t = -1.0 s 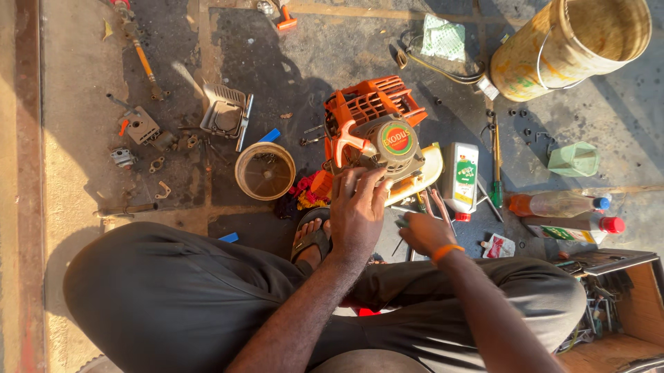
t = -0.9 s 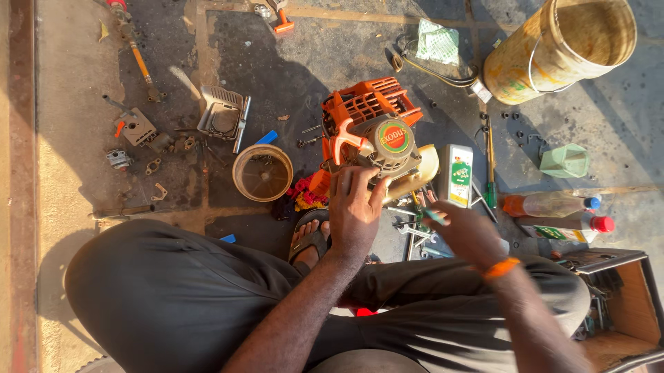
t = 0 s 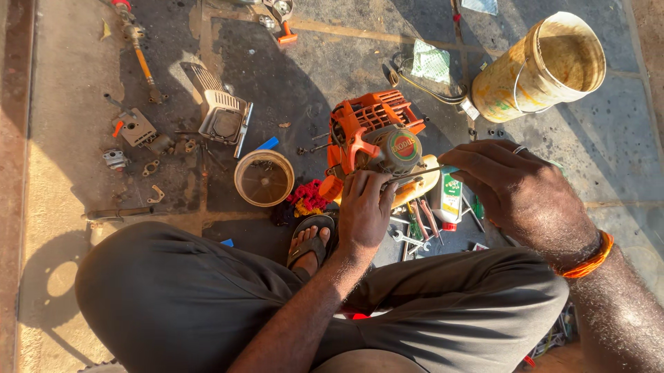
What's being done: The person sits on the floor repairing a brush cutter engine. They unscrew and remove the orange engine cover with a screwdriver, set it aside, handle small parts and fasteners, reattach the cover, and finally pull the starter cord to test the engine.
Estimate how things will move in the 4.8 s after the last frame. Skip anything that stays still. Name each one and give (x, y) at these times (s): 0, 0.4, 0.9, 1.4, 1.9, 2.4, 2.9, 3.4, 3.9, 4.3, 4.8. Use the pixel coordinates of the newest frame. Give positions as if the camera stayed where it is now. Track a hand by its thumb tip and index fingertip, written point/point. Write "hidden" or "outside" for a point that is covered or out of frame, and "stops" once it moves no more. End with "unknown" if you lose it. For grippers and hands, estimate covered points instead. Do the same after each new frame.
teal T-handle screwdriver: (441, 169) (440, 166) (434, 161) (427, 165) (435, 175) (436, 170) (440, 167) (432, 163) (432, 171) stops
left hand: (396, 186)/(388, 177) (396, 187)/(387, 178) (395, 187)/(386, 176) (396, 189)/(387, 176) (402, 194)/(367, 161) (400, 193)/(360, 158) stops
right hand: (458, 184)/(445, 157) (460, 186)/(429, 160) (428, 143)/(427, 131) (440, 180)/(428, 140) (444, 195)/(432, 154) (445, 197)/(420, 156) (433, 178)/(419, 119) (416, 163)/(412, 111) (419, 146)/(414, 133) (441, 189)/(417, 141) (439, 186)/(418, 154)

